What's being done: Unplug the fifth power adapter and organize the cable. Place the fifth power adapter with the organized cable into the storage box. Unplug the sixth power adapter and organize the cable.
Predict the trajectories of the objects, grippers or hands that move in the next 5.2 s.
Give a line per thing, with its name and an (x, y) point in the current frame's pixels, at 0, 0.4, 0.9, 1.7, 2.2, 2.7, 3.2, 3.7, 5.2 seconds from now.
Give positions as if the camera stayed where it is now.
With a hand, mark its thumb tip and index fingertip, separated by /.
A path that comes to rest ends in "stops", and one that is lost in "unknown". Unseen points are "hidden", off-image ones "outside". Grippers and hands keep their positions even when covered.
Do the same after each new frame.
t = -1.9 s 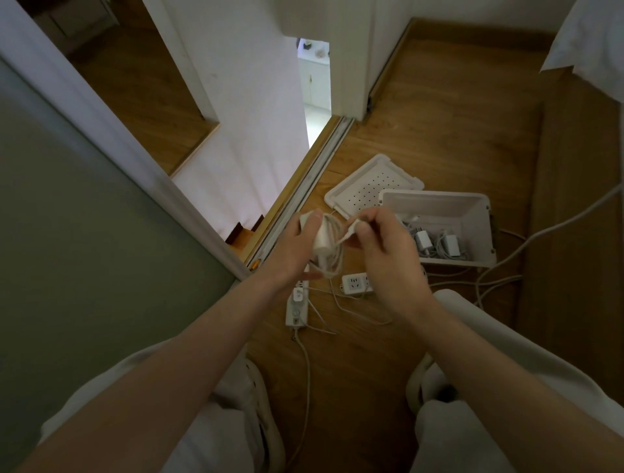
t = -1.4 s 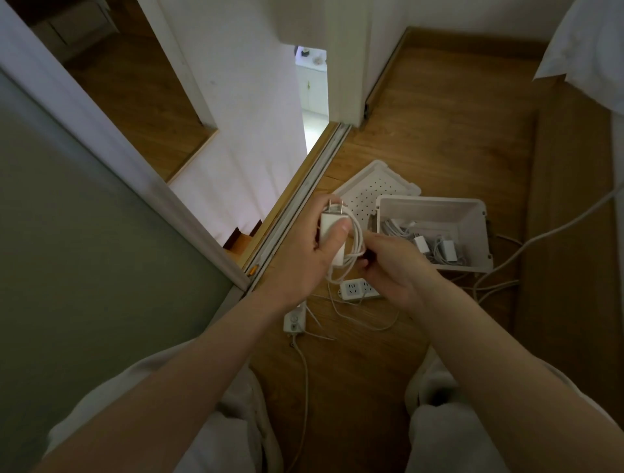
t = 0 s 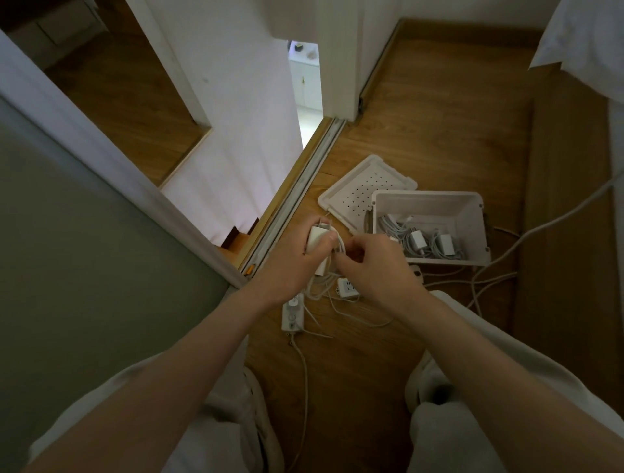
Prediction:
white power adapter with white cable: (320, 249) (330, 249) (350, 249) (394, 231) (426, 218) (418, 219) stops
white power adapter with long grey-white cable: (294, 302) (294, 302) (294, 302) (294, 302) (294, 302) (294, 302) (294, 302) (293, 302) (328, 250)
short white three-socket power strip: (293, 309) (293, 309) (293, 309) (293, 309) (293, 309) (293, 309) (293, 309) (294, 299) (309, 271)
left hand: (334, 228)/(337, 225) (338, 219)/(350, 225) (352, 218)/(353, 234) (396, 221)/(387, 217) (377, 240)/(378, 222) (375, 240)/(376, 227) (341, 229)/(347, 216) (285, 308)/(293, 276) (307, 290)/(308, 255)
right hand: (330, 248)/(332, 259) (346, 250)/(338, 252) (364, 242)/(368, 242) (386, 230)/(395, 212) (427, 225)/(428, 205) (427, 226)/(420, 220) (365, 222)/(359, 212) (295, 310)/(283, 296) (315, 256)/(321, 249)

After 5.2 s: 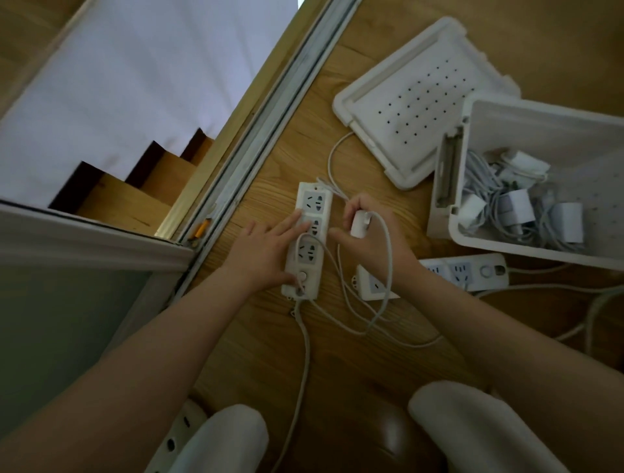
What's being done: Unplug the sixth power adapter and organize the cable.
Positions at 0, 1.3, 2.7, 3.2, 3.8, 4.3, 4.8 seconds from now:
short white three-socket power strip: (307, 241) (343, 355) stops

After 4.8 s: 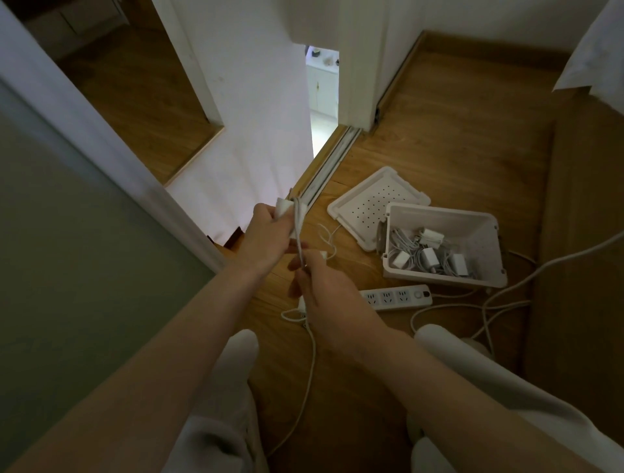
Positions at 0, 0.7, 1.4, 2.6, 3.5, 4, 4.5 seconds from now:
white power adapter with long grey-white cable: (291, 213) (298, 209) (289, 246) (304, 212) (309, 255) (322, 233) (316, 229)
left hand: (295, 201)/(287, 209) (294, 193)/(318, 201) (298, 227)/(288, 244) (303, 191)/(328, 209) (317, 241)/(308, 251) (324, 217)/(320, 229) (307, 205)/(309, 215)
right hand: (294, 269)/(282, 262) (315, 258)/(330, 279) (353, 227)/(367, 244) (316, 279)/(324, 292) (350, 231)/(356, 248) (377, 213)/(364, 223) (321, 263)/(310, 261)

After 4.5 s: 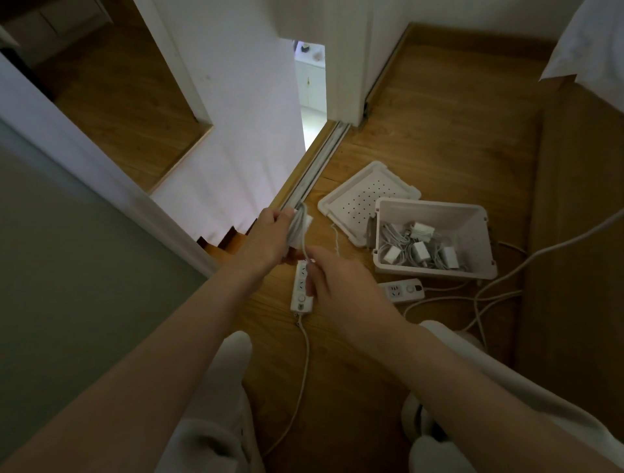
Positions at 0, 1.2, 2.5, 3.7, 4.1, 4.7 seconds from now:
white power adapter with long grey-white cable: (298, 227) (282, 240) (288, 217) (302, 231) (298, 215) (302, 212)
left hand: (289, 203)/(292, 213) (295, 209)/(300, 233) (284, 191)/(312, 212) (310, 221)/(300, 220) (290, 193)/(286, 205) (290, 192)/(316, 197)
right hand: (303, 262)/(292, 260) (330, 219)/(344, 237) (309, 270)/(329, 296) (322, 240)/(320, 246) (308, 247)/(295, 260) (294, 268)/(294, 301)

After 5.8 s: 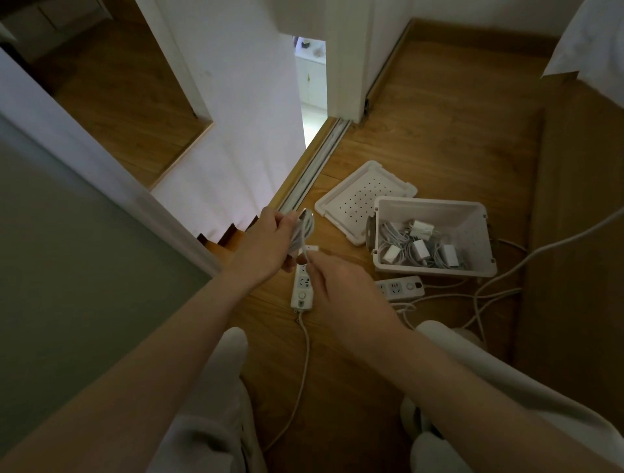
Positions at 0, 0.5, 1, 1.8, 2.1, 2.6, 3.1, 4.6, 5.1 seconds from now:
white power adapter with long grey-white cable: (301, 229) (296, 218) (299, 247) (299, 247) (299, 254) (309, 277) (298, 233) (317, 240) (317, 240)
left hand: (294, 203)/(291, 217) (293, 202)/(316, 215) (300, 220)/(317, 244) (312, 221)/(303, 230) (312, 231)/(303, 237) (331, 261)/(321, 266) (301, 209)/(301, 226) (316, 214)/(318, 231) (324, 216)/(326, 236)
right hand: (305, 261)/(293, 261) (303, 272)/(298, 271) (307, 249)/(297, 245) (334, 274)/(327, 273) (347, 249)/(357, 253) (368, 235)/(358, 236) (361, 246)/(347, 241) (322, 248)/(323, 239) (333, 251)/(322, 258)

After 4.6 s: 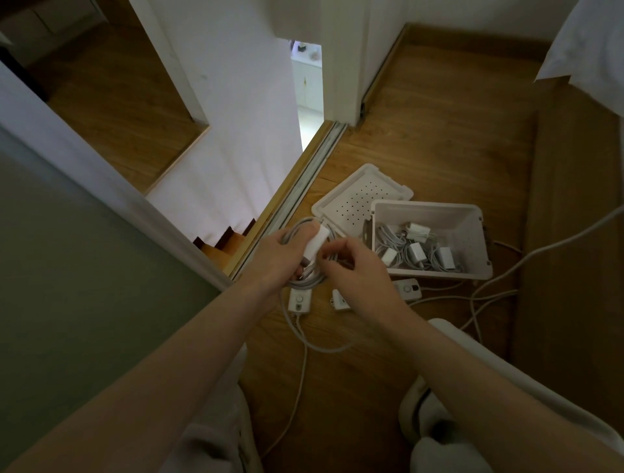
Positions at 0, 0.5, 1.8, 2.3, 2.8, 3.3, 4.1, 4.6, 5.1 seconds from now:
white power adapter with long grey-white cable: (314, 246) (314, 246) (286, 236) (323, 230) (335, 242) (332, 241) (316, 242) (288, 227) (319, 229)
left hand: (313, 220)/(315, 237) (321, 221)/(323, 241) (284, 215)/(287, 235) (327, 207)/(345, 232) (337, 219)/(342, 239) (335, 216)/(343, 223) (319, 221)/(316, 233) (284, 206)/(282, 221) (320, 201)/(336, 234)
right hand: (320, 253)/(320, 244) (330, 256)/(320, 263) (399, 221)/(376, 234) (349, 242)/(341, 267) (343, 263)/(329, 258) (340, 244)/(339, 240) (388, 212)/(375, 219) (387, 219)/(381, 230) (357, 246)/(350, 247)

